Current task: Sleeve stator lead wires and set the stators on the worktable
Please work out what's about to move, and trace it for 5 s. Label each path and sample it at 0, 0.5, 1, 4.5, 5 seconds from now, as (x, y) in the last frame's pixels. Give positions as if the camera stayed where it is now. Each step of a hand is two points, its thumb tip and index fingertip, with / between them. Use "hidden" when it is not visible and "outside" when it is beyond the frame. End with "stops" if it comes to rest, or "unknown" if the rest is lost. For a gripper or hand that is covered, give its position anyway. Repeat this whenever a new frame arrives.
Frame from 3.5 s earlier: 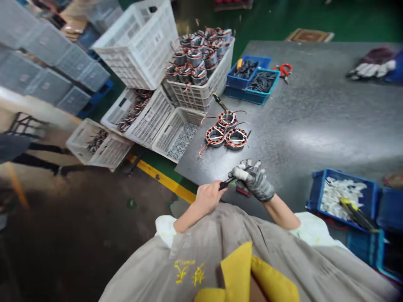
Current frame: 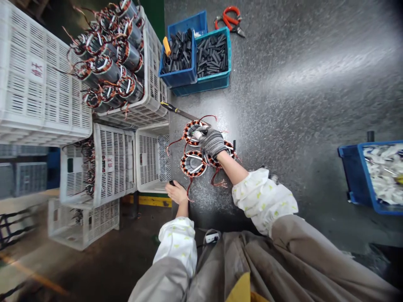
black and green marker pen: (201, 132) (198, 158) (197, 164) (336, 239) hidden
left hand: (173, 182)/(171, 182) (174, 182)/(173, 182) (175, 182)/(172, 182) (297, 260)/(295, 250) (194, 174)/(190, 164)
right hand: (195, 132)/(194, 132) (198, 159)/(203, 159) (197, 165)/(195, 164) (328, 237)/(317, 223) (266, 196)/(260, 183)

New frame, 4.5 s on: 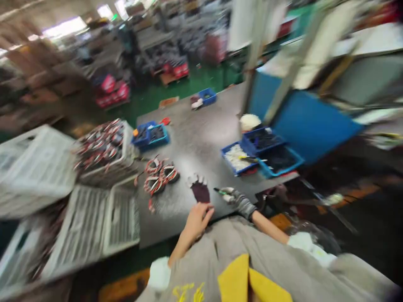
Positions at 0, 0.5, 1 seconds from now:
copper-wound stator with lead wires: (153, 184) (154, 187) (155, 194)
left hand: (210, 212)/(213, 211) (156, 197)/(153, 191) (165, 200)/(161, 201)
right hand: (216, 191)/(216, 189) (204, 195)/(201, 190) (205, 202)/(204, 197)

